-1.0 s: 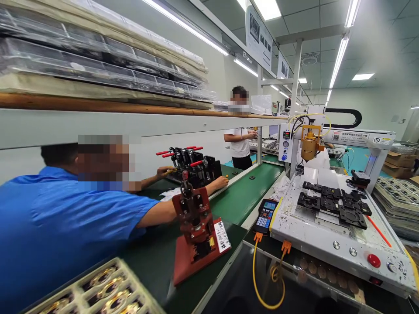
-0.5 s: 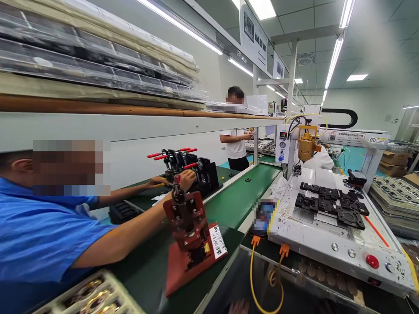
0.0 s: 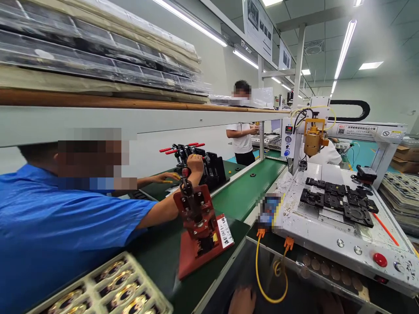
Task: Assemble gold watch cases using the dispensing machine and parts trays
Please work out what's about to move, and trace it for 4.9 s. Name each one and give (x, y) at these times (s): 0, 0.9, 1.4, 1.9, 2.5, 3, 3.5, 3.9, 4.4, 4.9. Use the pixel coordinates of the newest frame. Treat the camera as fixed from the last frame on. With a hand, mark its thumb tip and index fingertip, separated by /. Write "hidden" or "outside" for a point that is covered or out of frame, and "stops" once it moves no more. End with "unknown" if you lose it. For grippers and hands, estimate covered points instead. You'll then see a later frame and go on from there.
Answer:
left hand: (253, 293)/(254, 292) (254, 292)/(255, 291) (258, 298)/(259, 293) (288, 299)/(281, 302) (304, 164)/(300, 161) (305, 161)/(301, 159) (307, 158)/(303, 157) (309, 161)/(304, 158) stops
right hand: (314, 290)/(313, 280) (312, 284)/(312, 275) (308, 313)/(305, 313) (340, 253)/(334, 238) (335, 248)/(333, 237) (336, 250)/(332, 238) (335, 250)/(333, 238) (336, 251)/(335, 237) stops

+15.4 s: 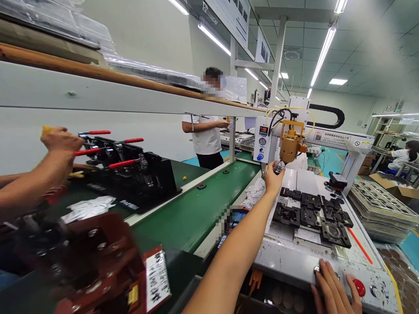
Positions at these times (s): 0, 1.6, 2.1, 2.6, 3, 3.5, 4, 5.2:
crumpled gray cleaning wad: (278, 167) (248, 245) hidden hidden hidden hidden (260, 228) (260, 228)
gold watch case: hidden hidden hidden outside outside (335, 237) (336, 213) hidden
left hand: (283, 169)/(277, 162) (249, 253)/(245, 237) unknown
right hand: (319, 278)/(314, 270) outside/(322, 310) unknown

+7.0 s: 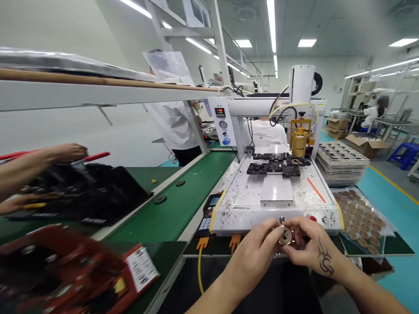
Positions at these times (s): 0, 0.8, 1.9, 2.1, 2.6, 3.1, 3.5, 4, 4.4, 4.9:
gold watch case: (285, 235) (317, 186) stops
left hand: (274, 240)/(281, 231) (240, 195)/(238, 192) stops
right hand: (286, 247)/(282, 230) (315, 191)/(317, 184) stops

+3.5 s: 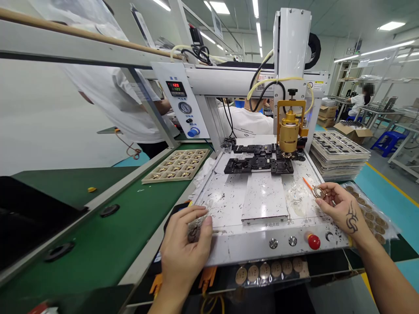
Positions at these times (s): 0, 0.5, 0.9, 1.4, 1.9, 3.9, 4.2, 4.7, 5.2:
gold watch case: (287, 155) (287, 155) (287, 155) (287, 155) (287, 155) (287, 155) (287, 155) (293, 171) (274, 149)
gold watch case: (318, 192) (318, 192) (318, 191) (318, 191) (318, 192) (320, 189) (321, 189) (339, 180) (294, 169)
right hand: (316, 198)/(318, 189) (316, 199)/(318, 189) (316, 198)/(318, 189) (317, 198)/(318, 189) (316, 198)/(319, 189) (317, 195)/(321, 186) (317, 195)/(320, 186) (334, 186)/(333, 177) (291, 171)/(295, 169)

